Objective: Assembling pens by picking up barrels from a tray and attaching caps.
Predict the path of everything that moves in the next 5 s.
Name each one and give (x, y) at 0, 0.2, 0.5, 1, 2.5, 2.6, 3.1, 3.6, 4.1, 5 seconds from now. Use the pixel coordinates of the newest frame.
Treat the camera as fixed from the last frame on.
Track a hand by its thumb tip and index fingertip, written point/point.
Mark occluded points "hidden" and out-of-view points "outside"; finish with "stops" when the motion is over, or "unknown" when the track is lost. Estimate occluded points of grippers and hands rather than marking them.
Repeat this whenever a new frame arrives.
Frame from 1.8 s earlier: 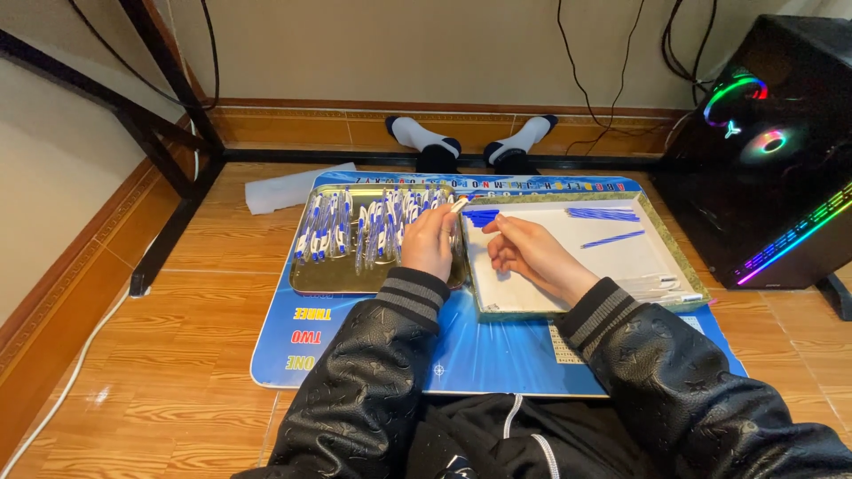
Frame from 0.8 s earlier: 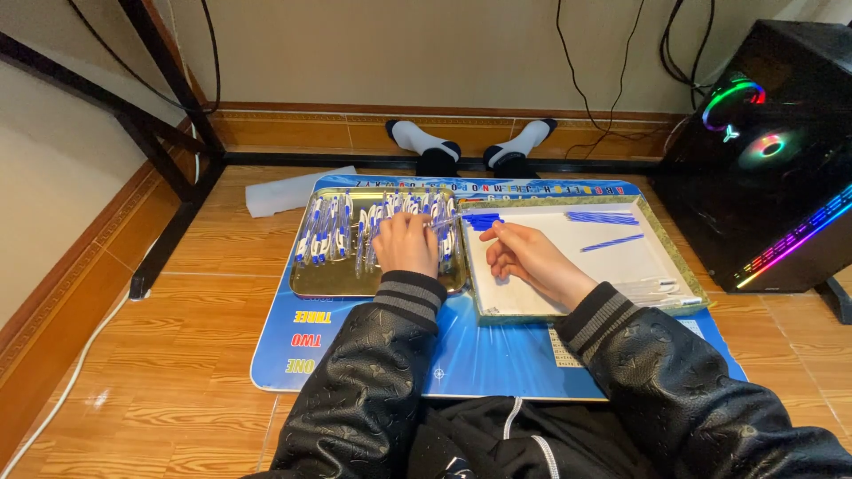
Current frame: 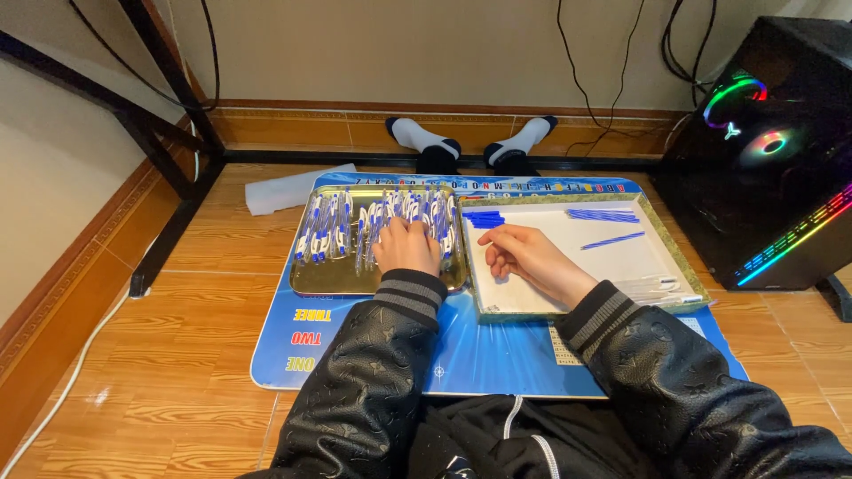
clear pen barrel with white clip: hidden hidden hidden hidden (494, 225) (493, 227) (424, 208) (425, 210) (433, 215) (463, 227)
left hand: (427, 239)/(425, 235) (427, 235)/(424, 233) (431, 228)/(427, 226) (434, 225)/(426, 223) (483, 241)/(484, 224) (486, 242)/(486, 222) (441, 205)/(443, 202) (440, 208)/(441, 213) (447, 212)/(448, 216) (470, 228)/(478, 215)
right hand: (494, 232)/(479, 241) (493, 235)/(479, 242) (521, 270)/(516, 257) (614, 279)/(602, 269) (537, 213)/(528, 210) (538, 213)/(528, 215) (499, 276)/(489, 263) (485, 316)/(482, 296) (483, 316)/(489, 313) (496, 230)/(489, 225)

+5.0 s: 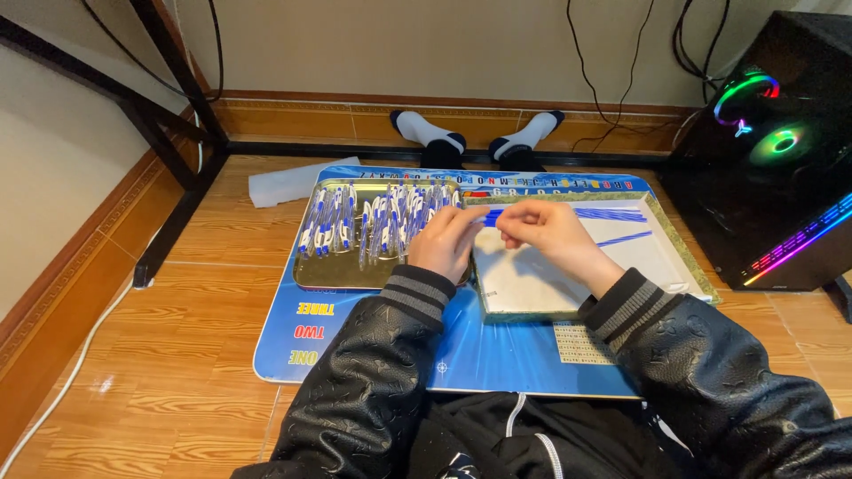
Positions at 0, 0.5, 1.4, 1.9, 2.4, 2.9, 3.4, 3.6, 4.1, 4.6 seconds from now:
thin blue ink refill: hidden hidden hidden hidden (577, 200) (515, 213) (509, 214) (508, 217) (508, 218) (495, 224)
right hand: (504, 226)/(497, 222) (502, 221)/(500, 219) (594, 205)/(592, 198) (615, 219)/(614, 214) (591, 203)/(589, 200) (556, 203)/(545, 207) (548, 208)/(538, 212) (547, 211)/(534, 213) (540, 207)/(535, 220) (502, 239)/(491, 220)

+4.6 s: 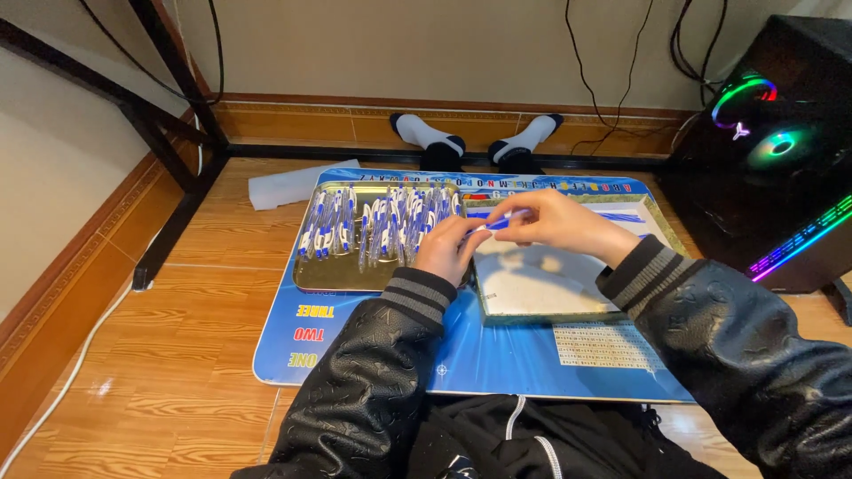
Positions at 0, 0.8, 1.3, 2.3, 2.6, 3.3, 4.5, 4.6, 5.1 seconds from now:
right hand: (502, 239)/(491, 219) (502, 230)/(501, 219) (511, 233)/(506, 224) (514, 218)/(504, 208) (516, 210)/(505, 203) (499, 226)/(494, 226) (512, 228)/(497, 228) (512, 227)/(498, 229) (520, 214)/(499, 223)

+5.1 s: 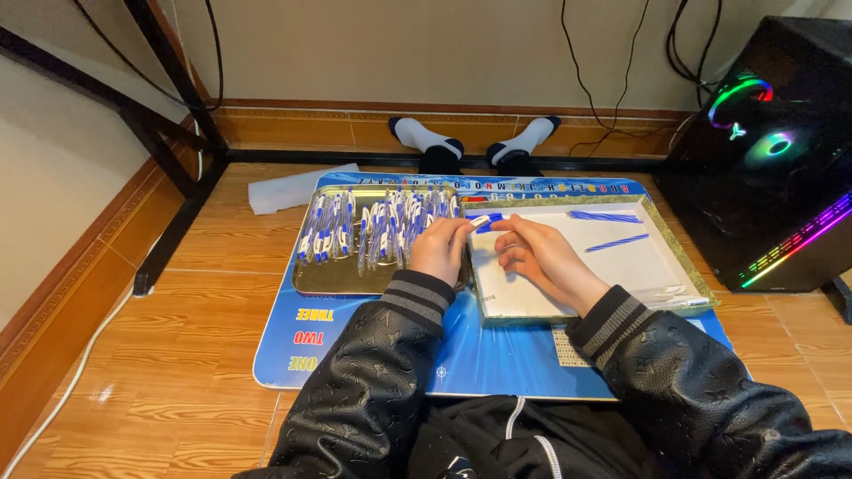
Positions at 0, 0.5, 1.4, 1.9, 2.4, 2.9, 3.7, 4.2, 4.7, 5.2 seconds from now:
clear pen barrel with white clip: (477, 224) (488, 237) (393, 197) hidden hidden hidden hidden hidden hidden hidden
clear pen barrel with white clip: hidden hidden hidden hidden hidden (625, 298) (604, 262) (498, 200) (450, 208) (402, 199)
left hand: (471, 227)/(472, 226) (489, 240)/(487, 233) (404, 222)/(393, 202) (409, 229)/(408, 218) (424, 229)/(429, 220) (430, 230)/(437, 222) (437, 229)/(445, 221) (476, 224)/(474, 205) (459, 209)/(455, 198) (408, 194)/(409, 194)
right hand: (514, 216)/(494, 225) (511, 226)/(497, 231) (514, 218)/(491, 226) (514, 224)/(500, 232) (599, 286)/(598, 271) (610, 302)/(609, 298) (581, 249)/(575, 246) (541, 172)/(540, 169) (519, 216)/(516, 210) (486, 306)/(480, 276)

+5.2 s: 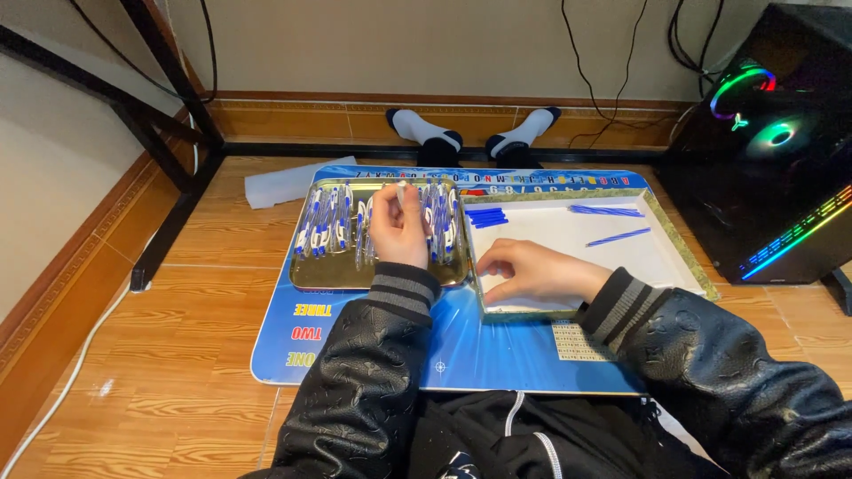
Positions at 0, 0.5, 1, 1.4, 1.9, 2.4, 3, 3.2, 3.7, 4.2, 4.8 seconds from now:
clear pen barrel with white clip: (401, 194) (436, 203) (450, 214) (466, 228) (475, 238) (474, 240) (460, 231) (454, 227) (445, 219) stops
left hand: (407, 190)/(408, 189) (449, 204)/(445, 199) (465, 216)/(460, 206) (478, 229)/(481, 215) (486, 240)/(491, 228) (484, 241)/(488, 230) (475, 232)/(479, 222) (469, 223)/(474, 212) (458, 214)/(463, 204) stops
right hand: (486, 302)/(480, 272) (488, 307)/(488, 299) (493, 302)/(495, 296) (499, 265)/(492, 255) (497, 238)/(493, 236) (497, 233)/(493, 229) (507, 217)/(498, 203) (506, 221)/(500, 213) (505, 231)/(506, 213) (508, 225)/(509, 208) (614, 214)/(615, 212)

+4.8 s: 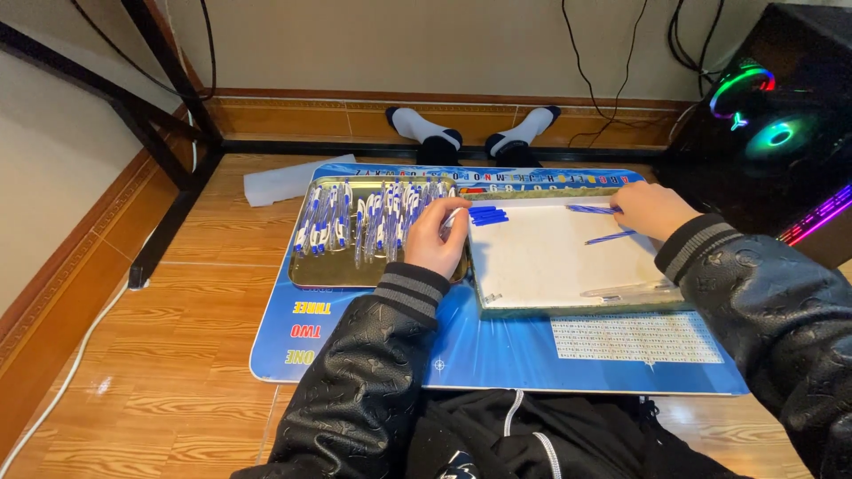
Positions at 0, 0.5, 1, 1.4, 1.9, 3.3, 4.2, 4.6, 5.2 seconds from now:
clear pen barrel with white clip: (450, 220) (450, 220) (453, 224) (461, 231) (463, 232) (463, 229) (461, 234) (460, 231) (468, 229)
thin blue ink refill: hidden (592, 204) (573, 199) (518, 212) (507, 226) hidden hidden hidden hidden
blue pen cap: hidden hidden hidden hidden hidden hidden (505, 242) (500, 217) (509, 213)
left hand: (464, 213)/(470, 205) (465, 214)/(471, 204) (467, 218)/(469, 213) (477, 228)/(479, 223) (480, 228)/(482, 224) (479, 227)/(479, 220) (479, 229)/(478, 223) (476, 230)/(472, 220) (483, 227)/(485, 217)
right hand: (616, 215)/(618, 213) (618, 209)/(623, 210) (600, 205)/(596, 203) (556, 209)/(547, 204) (545, 217)/(534, 217) (502, 246)/(496, 229) (501, 247)/(507, 241) (504, 224)/(494, 216) (499, 217)/(496, 212)

